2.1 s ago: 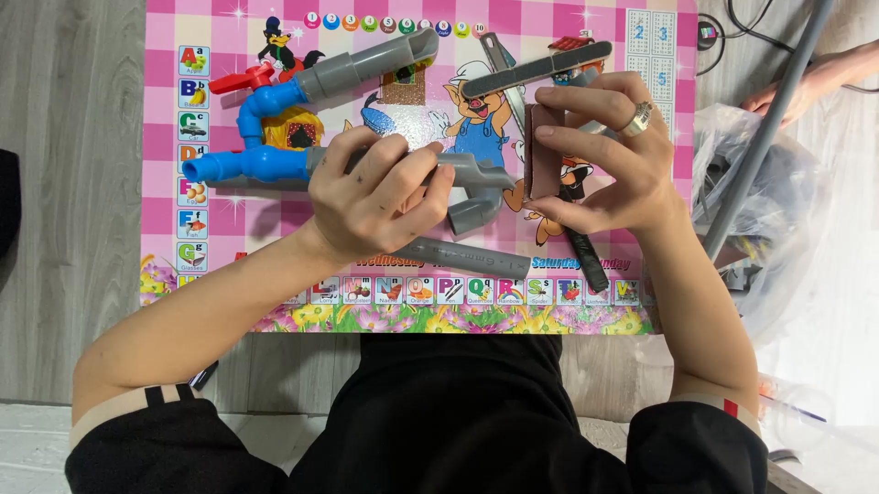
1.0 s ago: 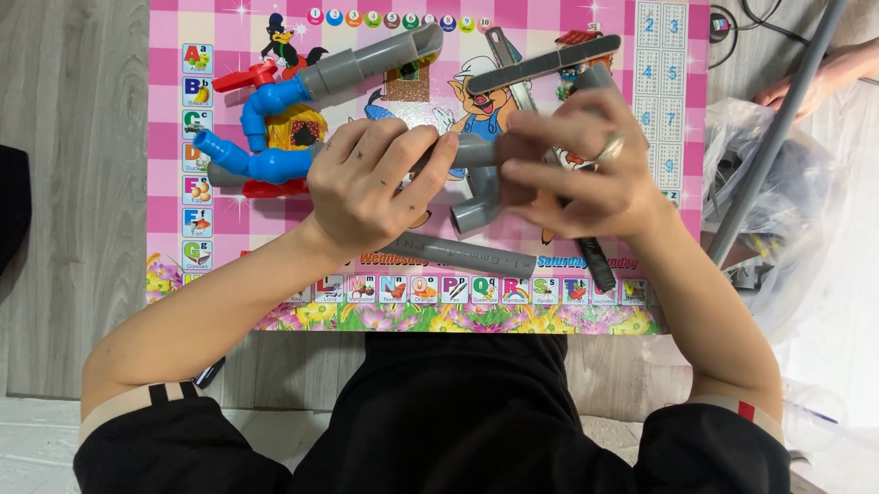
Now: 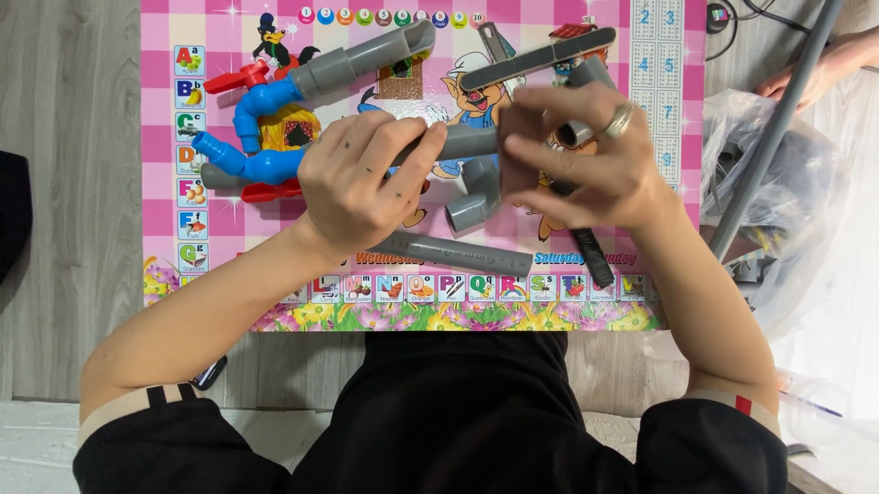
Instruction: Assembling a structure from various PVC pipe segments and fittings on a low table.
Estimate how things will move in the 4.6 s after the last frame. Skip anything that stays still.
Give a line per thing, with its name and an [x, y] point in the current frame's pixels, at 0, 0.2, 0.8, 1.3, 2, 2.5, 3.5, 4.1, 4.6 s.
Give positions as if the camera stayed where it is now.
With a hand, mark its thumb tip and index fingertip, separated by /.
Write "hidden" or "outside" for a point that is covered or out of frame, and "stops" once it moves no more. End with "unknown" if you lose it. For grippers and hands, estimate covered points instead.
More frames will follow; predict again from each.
folded brown sandpaper: [521, 151] [533, 139] [566, 111] [539, 141] [527, 140] [528, 142] [527, 153] [526, 143] [524, 154]
left hand: [423, 137]/[441, 123] [425, 143]/[443, 128] [435, 141]/[445, 130] [433, 134]/[444, 133] [432, 144]/[448, 139] [437, 139]/[452, 138] [422, 128]/[435, 122] [428, 142]/[443, 129] [410, 117]/[430, 107]
right hand: [504, 193]/[509, 147] [507, 183]/[524, 133] [534, 150]/[557, 104] [511, 177]/[532, 137] [508, 179]/[521, 136] [505, 183]/[519, 140] [509, 192]/[517, 154] [507, 190]/[517, 144] [512, 183]/[515, 159]

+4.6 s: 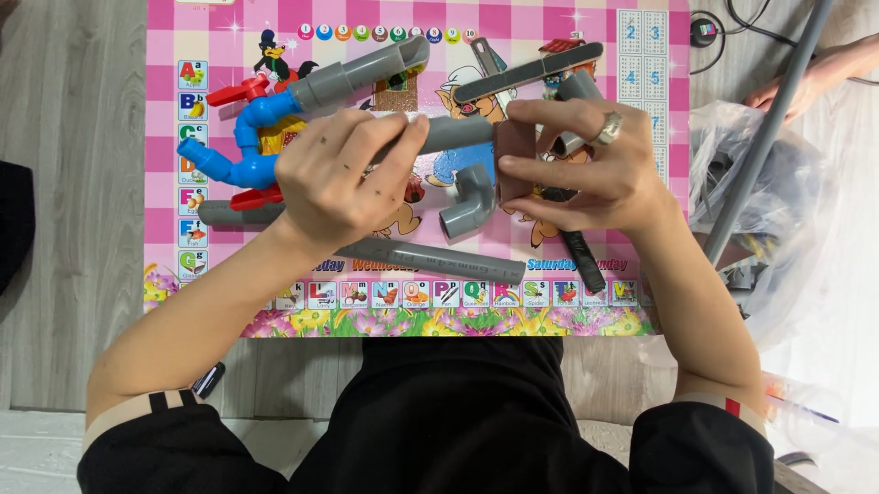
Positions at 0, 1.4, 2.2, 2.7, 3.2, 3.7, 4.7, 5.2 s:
folded brown sandpaper: [515, 162] [520, 141] [503, 166] [503, 159] [553, 111] [511, 164] [488, 162] [515, 151]
left hand: [403, 128]/[422, 117] [421, 146]/[434, 134] [419, 146]/[435, 136] [413, 140]/[429, 130] [426, 145]/[437, 142] [424, 143]/[433, 140] [415, 140]/[433, 136] [423, 143]/[434, 140]
right hand: [503, 191]/[506, 167] [495, 167]/[503, 146] [492, 191]/[491, 171] [485, 189]/[490, 163] [527, 145]/[551, 66] [489, 171]/[503, 156] [467, 181]/[476, 158] [493, 178]/[503, 151]

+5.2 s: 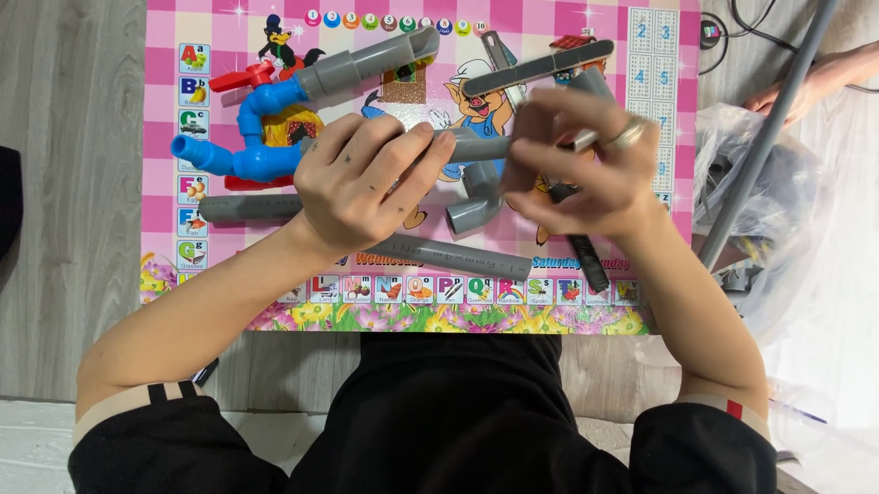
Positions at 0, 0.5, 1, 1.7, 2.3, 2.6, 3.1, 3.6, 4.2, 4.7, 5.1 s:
folded brown sandpaper: [527, 148] [528, 139] [530, 136] [501, 166] [513, 148] [523, 137] [558, 106] [551, 127] [535, 135] [513, 141] [505, 154]
right hand: [504, 175]/[515, 147] [502, 166]/[516, 135] [503, 166]/[518, 133] [480, 190]/[493, 166] [490, 179]/[505, 139] [494, 177]/[516, 131] [526, 140]/[551, 104] [516, 156]/[544, 121] [512, 151]/[528, 138] [499, 162]/[509, 144] [492, 170]/[501, 157]

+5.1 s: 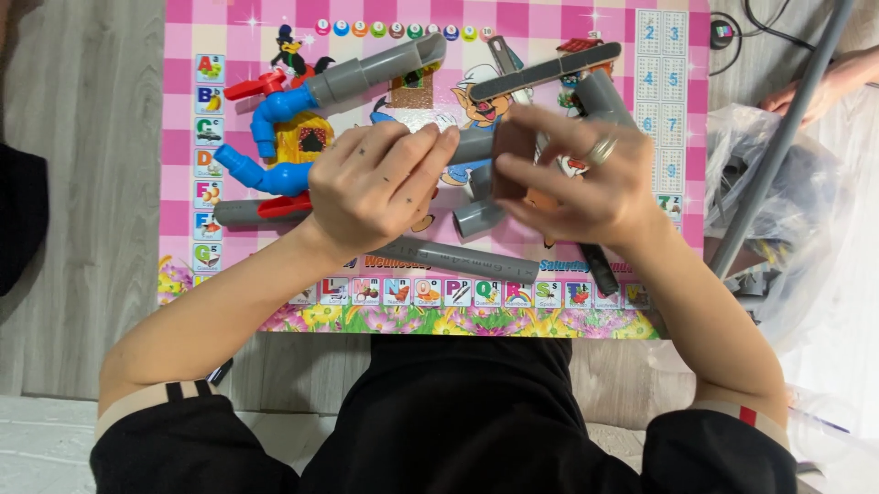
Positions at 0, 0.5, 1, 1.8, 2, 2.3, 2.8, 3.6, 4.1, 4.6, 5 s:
folded brown sandpaper: [512, 161] [518, 151] [517, 147] [515, 154] [523, 151] [521, 153] [521, 164] [524, 164] [512, 175] [564, 126] [554, 141]
right hand: [499, 176]/[508, 163] [508, 179]/[510, 159] [506, 167]/[509, 152] [502, 171]/[508, 159] [504, 171]/[515, 155] [499, 176]/[515, 156] [505, 177]/[513, 171] [510, 179]/[516, 170] [514, 196]/[511, 184] [534, 156]/[553, 120] [530, 169]/[547, 138]

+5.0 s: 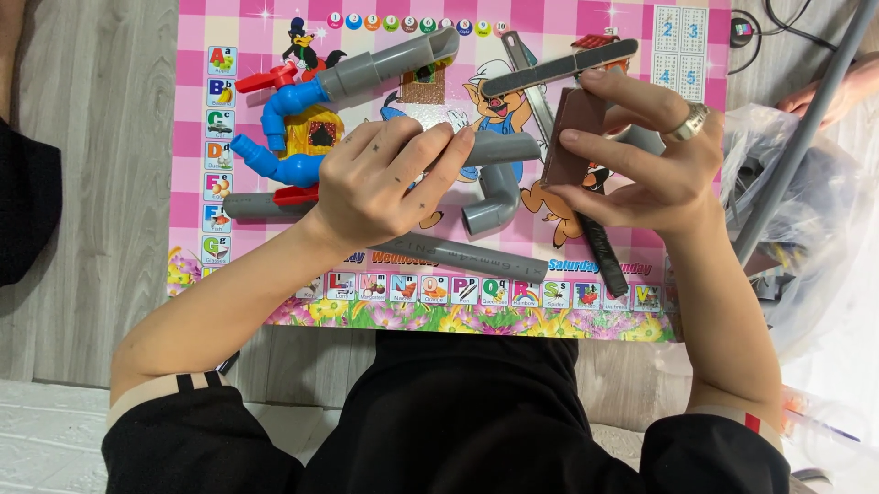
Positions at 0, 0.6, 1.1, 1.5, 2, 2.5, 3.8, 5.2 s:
gray PVC pipe with blue tap: [382, 161] [375, 164] [371, 164] [370, 164] [373, 163] [388, 168] [389, 143] [393, 146]
folded brown sandpaper: [573, 139] [553, 147] [550, 140] [520, 157] [523, 151] [585, 80] [549, 138] [563, 127]
left hand: [445, 137]/[466, 129] [446, 140]/[462, 134] [445, 142]/[462, 134] [440, 139]/[460, 134] [442, 138]/[463, 132] [449, 151]/[467, 138] [458, 144]/[456, 104] [463, 152]/[465, 110]
right hand: [546, 167]/[566, 135] [529, 163]/[545, 148] [534, 155]/[543, 141] [516, 171]/[518, 161] [513, 171]/[516, 147] [560, 109]/[582, 68] [530, 165]/[542, 132] [541, 163]/[559, 114]

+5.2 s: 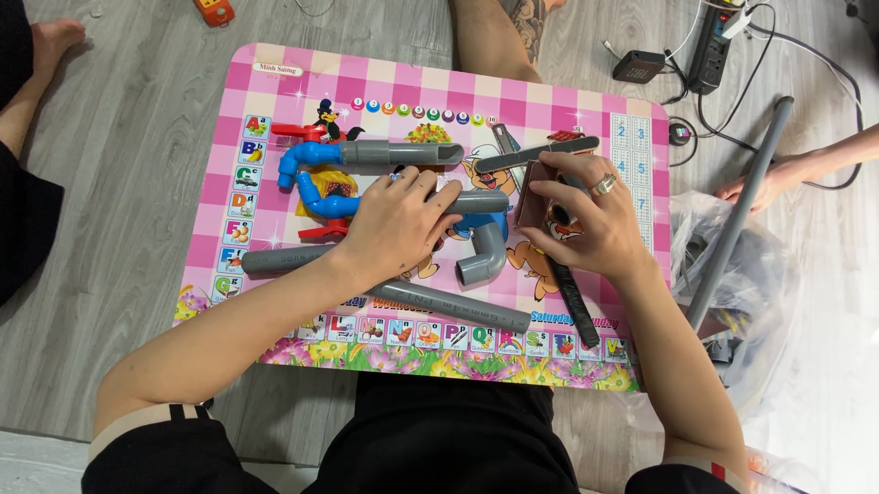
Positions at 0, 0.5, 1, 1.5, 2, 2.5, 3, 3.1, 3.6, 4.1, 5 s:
folded brown sandpaper: [534, 195] [537, 196] [510, 208] [512, 206] [523, 194] [550, 184] [521, 211] [510, 217] [515, 200] [513, 201] [507, 206]
right hand: [518, 221]/[532, 185] [519, 220]/[530, 183] [498, 227]/[501, 205] [500, 225]/[500, 203] [504, 218]/[512, 188] [524, 207]/[550, 166] [506, 229]/[510, 203] [501, 226]/[497, 216] [501, 224]/[501, 202] [499, 225]/[501, 201] [498, 230]/[495, 206]

